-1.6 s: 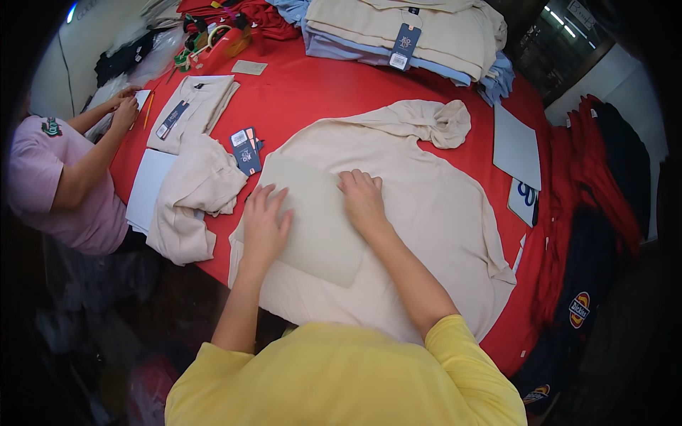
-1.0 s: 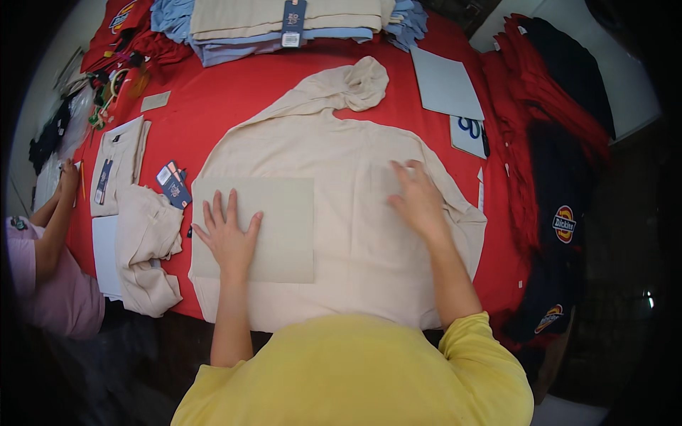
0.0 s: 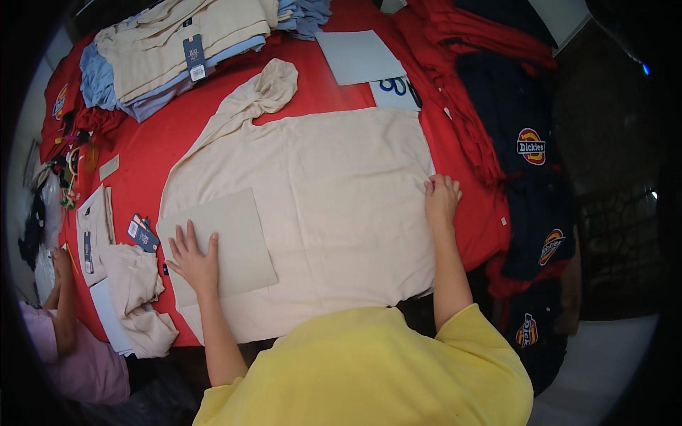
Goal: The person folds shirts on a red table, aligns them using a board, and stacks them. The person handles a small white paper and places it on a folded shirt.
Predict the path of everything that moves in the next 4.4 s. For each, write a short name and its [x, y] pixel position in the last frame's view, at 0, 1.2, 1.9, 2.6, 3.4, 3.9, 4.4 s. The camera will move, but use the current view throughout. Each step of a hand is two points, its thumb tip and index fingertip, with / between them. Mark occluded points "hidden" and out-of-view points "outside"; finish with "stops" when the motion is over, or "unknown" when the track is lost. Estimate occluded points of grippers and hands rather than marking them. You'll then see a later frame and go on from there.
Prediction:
cream long-sleeved shirt with tag: [309, 218] [282, 209] [224, 258] [297, 257] [294, 264] stops
cardboard folding insert: hidden [187, 253] [173, 279] hidden hidden hidden hidden
right hand: [430, 184]/[432, 178] [407, 147]/[407, 137] [234, 234]/[221, 229] [386, 143]/[375, 131] [389, 196]/[404, 195] [382, 208]/[394, 203] [468, 162]/[478, 150]

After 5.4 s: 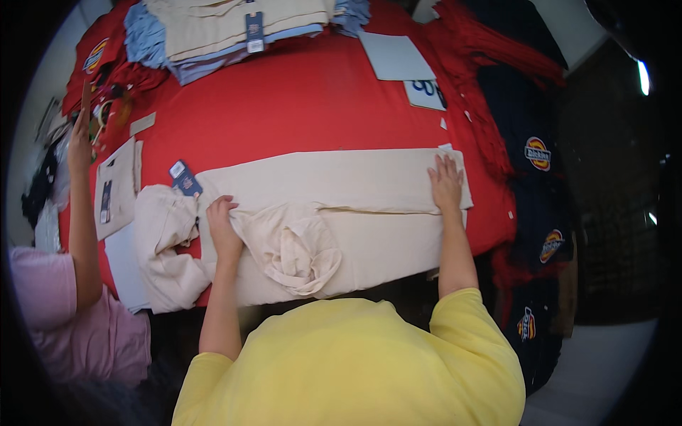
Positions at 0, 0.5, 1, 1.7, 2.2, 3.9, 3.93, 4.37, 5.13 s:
cream long-sleeved shirt with tag: [332, 222] [314, 223] [320, 225] [301, 236] [320, 202] [292, 191] [291, 189] [294, 193] [345, 199]
loosely bunched cream garment: [168, 245] [168, 245] [168, 245] [168, 245] [168, 245] [168, 245] [168, 245] [163, 250] [184, 236]
left hand: [243, 216]/[234, 206] [237, 234]/[238, 216] [245, 228]/[238, 208] [216, 196]/[232, 213] [238, 207]/[229, 199] [229, 199]/[220, 188] [226, 200]/[215, 189] [192, 225]/[167, 209] [260, 202]/[268, 188]
right hand: [430, 171]/[439, 156] [316, 287]/[298, 271] [413, 200]/[408, 204] [304, 288]/[291, 268] [399, 271]/[408, 260] [254, 91]/[251, 72] [257, 90]/[255, 75] [282, 108]/[273, 106] [442, 194]/[446, 180]

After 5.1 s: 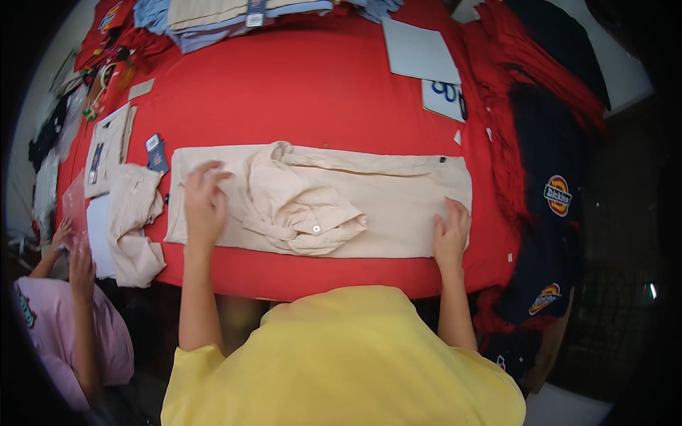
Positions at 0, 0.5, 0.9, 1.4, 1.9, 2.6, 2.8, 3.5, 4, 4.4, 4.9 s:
cream long-sleeved shirt with tag: [320, 202] [323, 201] [282, 202] [275, 203] [274, 203] [203, 201] [216, 198] [242, 189] [252, 167] [249, 160] [251, 159]
left hand: [217, 195]/[228, 180] [329, 223]/[328, 195] [291, 213]/[286, 196] [299, 235]/[289, 202] [299, 210]/[293, 183] [164, 194]/[176, 191] [180, 198]/[170, 193] [241, 129]/[224, 111] [234, 104]/[222, 105] [215, 182]/[205, 182] [214, 201]/[213, 208]
right hand: [433, 220]/[442, 204] [449, 217]/[458, 206] [349, 229]/[344, 218] [318, 167]/[310, 150] [385, 201]/[399, 203] [207, 212]/[197, 191] [256, 199]/[260, 172] [298, 157]/[292, 152] [258, 132]/[269, 99] [300, 160]/[307, 139] [303, 201]/[308, 207]

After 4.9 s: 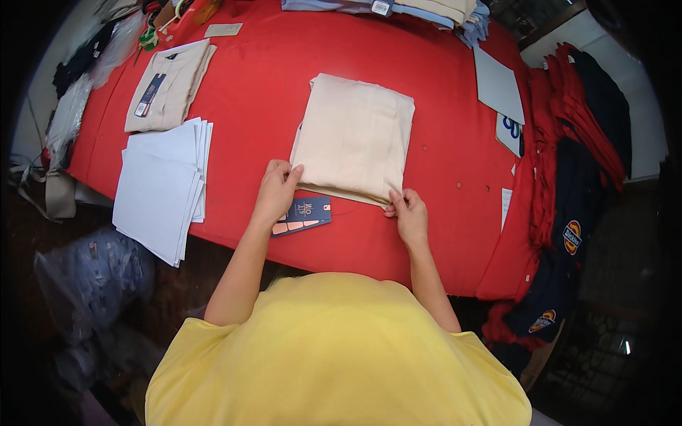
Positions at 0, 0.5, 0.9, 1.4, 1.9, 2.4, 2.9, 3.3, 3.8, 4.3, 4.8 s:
cream long-sleeved shirt with tag: [353, 140] [355, 139] [354, 140] [342, 157] [333, 170] [332, 178] [332, 175] [334, 174] [336, 173] [337, 176] [230, 101]
left hand: [305, 169]/[296, 176] [306, 171]/[291, 172] [305, 173]/[291, 166] [277, 90]/[283, 89] [311, 103]/[309, 93] [285, 201]/[271, 192] [288, 151]/[278, 141] [315, 120]/[311, 116] [310, 107]/[307, 96] [313, 113]/[310, 104] [153, 83]/[161, 76]
right hand: [392, 192]/[392, 198] [385, 193]/[396, 194] [388, 194]/[400, 190] [445, 132]/[439, 123] [392, 129]/[393, 122] [296, 114]/[298, 102] [325, 105]/[336, 93] [355, 162]/[363, 159] [407, 133]/[406, 131] [395, 137]/[393, 125] [293, 36]/[283, 31]

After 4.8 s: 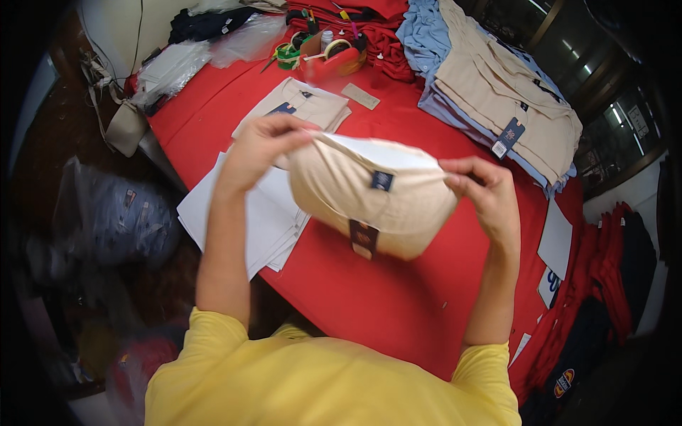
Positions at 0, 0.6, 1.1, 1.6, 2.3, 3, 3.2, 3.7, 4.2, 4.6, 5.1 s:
cream long-sleeved shirt with tag: [368, 197] [294, 139] [279, 117] stops
stack of white cardboard sheets: [256, 218] [256, 218] [256, 218] [233, 217] [370, 248] [575, 241] [552, 241] stops
cream long-sleeved shirt with tag: [509, 101] [509, 101] [509, 101] [509, 101] [509, 101] [509, 101] [509, 101] [522, 101] [407, 290] [398, 281] [368, 309]
left hand: [309, 136]/[315, 131] [281, 89]/[280, 88] [204, 92]/[208, 92] [212, 245]/[220, 241] [332, 249]/[328, 219] [455, 271]/[463, 248] [440, 267]/[449, 251] [447, 259]/[449, 247] [397, 203]/[397, 204] [436, 250]/[435, 235] [334, 268]/[345, 268]
right hand: [451, 179]/[442, 166] [331, 104]/[332, 99] [338, 154]/[311, 133] [278, 218]/[294, 193] [400, 282]/[409, 261] [561, 280]/[569, 272] [556, 263]/[565, 259] [563, 169]/[563, 166] [461, 278]/[454, 271] [455, 240]/[457, 225] [356, 298]/[359, 283]

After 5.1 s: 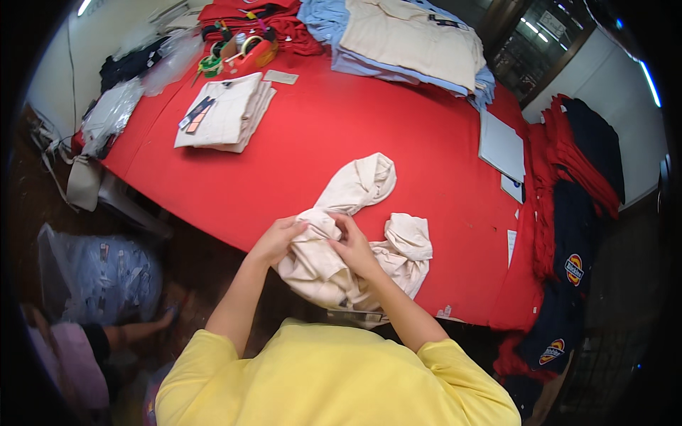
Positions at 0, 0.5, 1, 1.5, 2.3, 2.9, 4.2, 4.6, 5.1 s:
cream long-sleeved shirt with tag: [346, 250] [293, 306] [401, 152] [395, 160] [396, 168] [397, 177] [390, 205] [384, 207] [382, 201]
left hand: [300, 215]/[311, 217] [109, 216]/[124, 188] [335, 21]/[323, 7] [335, 211]/[335, 193] [307, 118]/[287, 101] [265, 224]/[252, 216] [276, 201]/[269, 201] [247, 203]/[241, 194] [320, 131]/[314, 114]
right hand: [329, 238]/[327, 223] [528, 383]/[529, 377] [530, 139]/[534, 128] [428, 210]/[435, 195] [462, 242]/[475, 233] [469, 241]/[480, 242] [455, 263]/[470, 249] [457, 272]/[471, 263] [467, 172]/[478, 167]

